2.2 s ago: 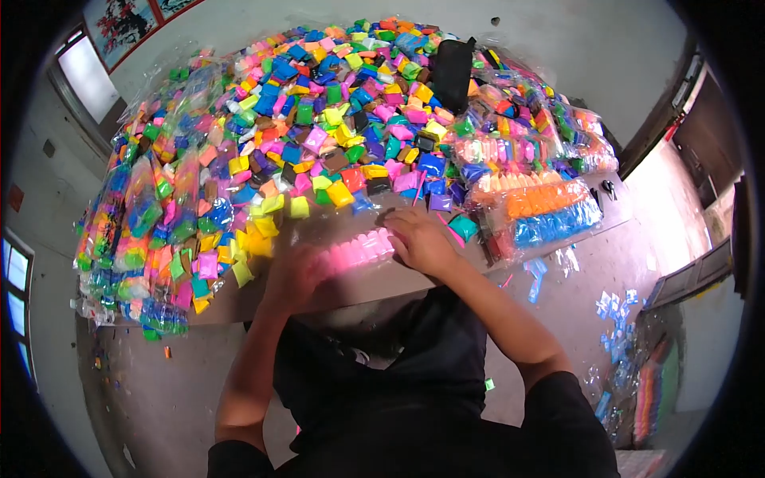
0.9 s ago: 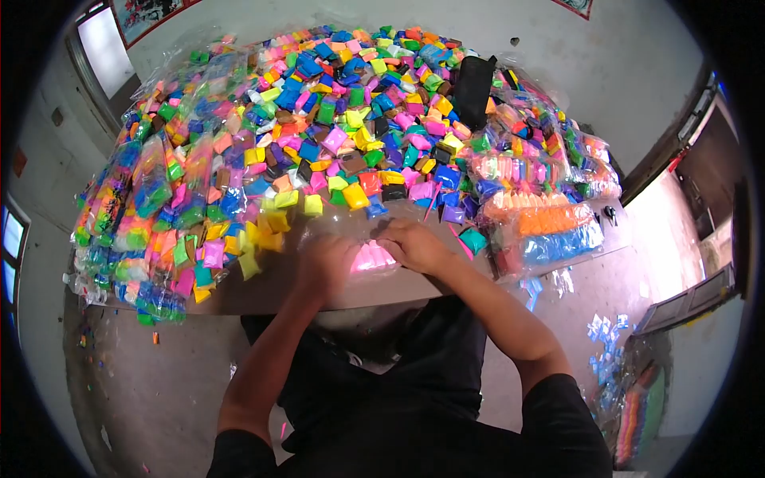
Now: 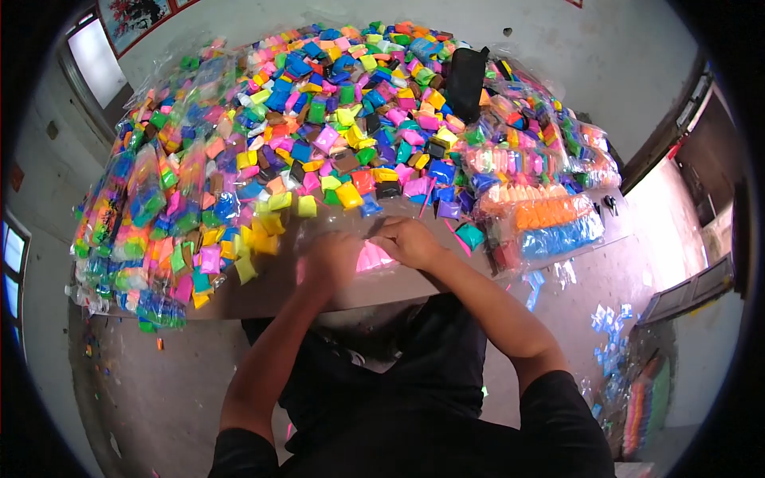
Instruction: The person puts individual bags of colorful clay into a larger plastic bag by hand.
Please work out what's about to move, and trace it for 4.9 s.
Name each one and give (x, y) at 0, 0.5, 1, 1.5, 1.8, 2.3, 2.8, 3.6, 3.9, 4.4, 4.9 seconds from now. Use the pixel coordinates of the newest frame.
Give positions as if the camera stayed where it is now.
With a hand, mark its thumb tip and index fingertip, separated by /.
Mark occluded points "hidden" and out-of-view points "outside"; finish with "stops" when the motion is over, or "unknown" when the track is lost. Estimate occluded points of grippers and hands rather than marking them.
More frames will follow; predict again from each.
left hand: (360, 250)/(356, 244) (346, 239)/(332, 229) (290, 236)/(287, 238) (284, 244)/(292, 244) (283, 248)/(290, 246) (294, 249)/(290, 251) (299, 258)/(291, 256) (304, 281)/(293, 277) (304, 280)/(293, 281) (304, 287)/(293, 273) (298, 283)/(298, 281)
right hand: (377, 244)/(379, 242) (389, 224)/(389, 217) (409, 223)/(408, 224) (415, 222)/(406, 223) (416, 219)/(408, 220) (411, 223)/(411, 224) (410, 231)/(416, 226) (416, 237)/(416, 227) (417, 235)/(416, 229) (418, 235)/(420, 223) (418, 236)/(418, 236)

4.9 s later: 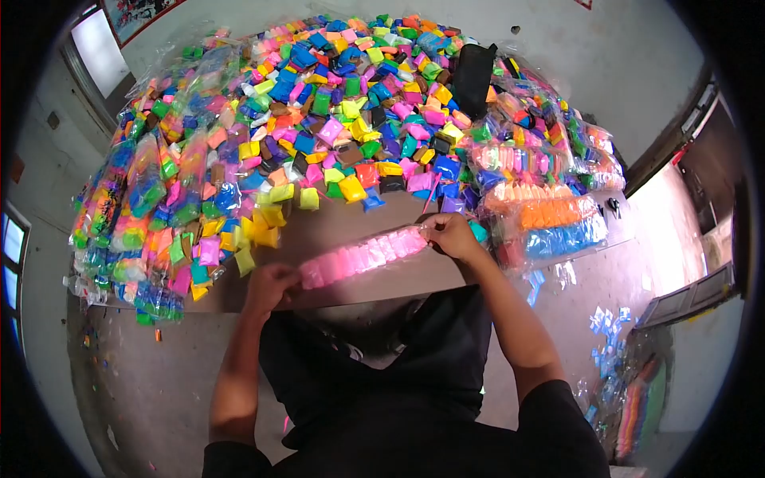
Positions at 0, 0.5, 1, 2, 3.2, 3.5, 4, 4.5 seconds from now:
clear bag of pink clay packets: (362, 257) (358, 255) (358, 258) (360, 257) (368, 261) (371, 262) (378, 262) (380, 263)
left hand: (298, 277)/(299, 275) (287, 263)/(292, 261) (301, 267)/(294, 279) (295, 265)/(295, 254) (317, 286)/(313, 271) (343, 291)/(333, 237) (356, 290)/(349, 250) (347, 288)/(345, 249)
right hand: (421, 232)/(422, 232) (425, 236)/(423, 236) (423, 250)/(427, 255) (432, 252)/(429, 252) (441, 262)/(434, 241) (438, 271)/(437, 236) (413, 274)/(404, 243) (417, 271)/(410, 242)

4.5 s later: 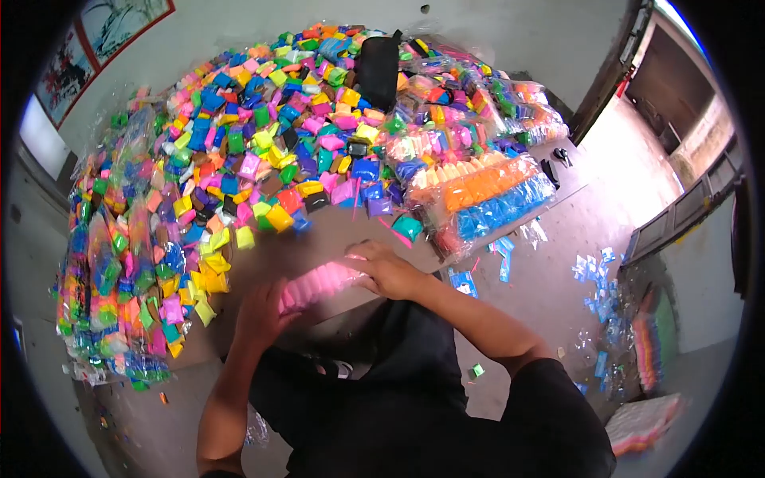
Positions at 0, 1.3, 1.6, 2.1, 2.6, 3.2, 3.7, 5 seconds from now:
clear bag of pink clay packets: (320, 283) (474, 161) (475, 157) (469, 160) stops
thin pink plastic stick: (356, 198) (356, 198) (356, 198) (356, 198) (356, 198) (356, 198) (348, 210) (324, 242)
left hand: (295, 314)/(282, 279) (462, 187)/(458, 156) (464, 193)/(457, 158) (344, 254)/(330, 224) (272, 299)/(256, 282) (266, 303)/(256, 290) stops
right hand: (354, 283)/(338, 257) (510, 151)/(521, 140) (507, 142)/(518, 131) (509, 170)/(513, 158) (352, 266)/(345, 246) (335, 234)/(344, 215) (339, 240)/(340, 228) (339, 238)/(339, 237)

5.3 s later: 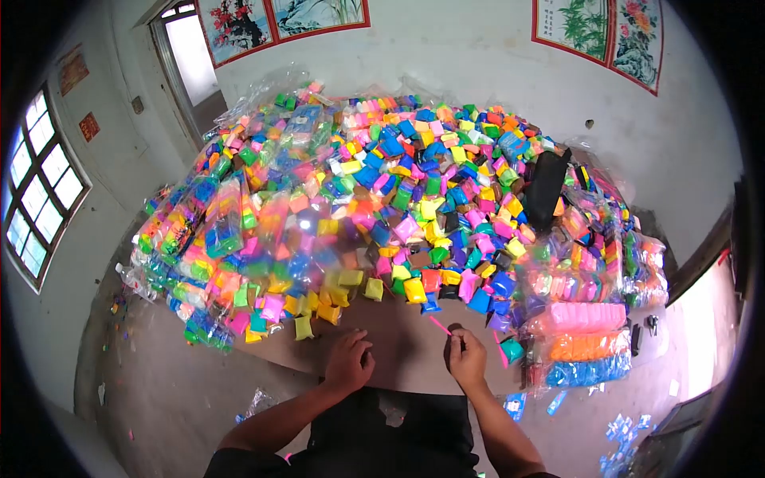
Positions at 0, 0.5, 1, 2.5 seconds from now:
left hand: (369, 355)/(369, 346) (371, 358)/(370, 347) (351, 167)/(342, 140) (331, 306)/(329, 302)

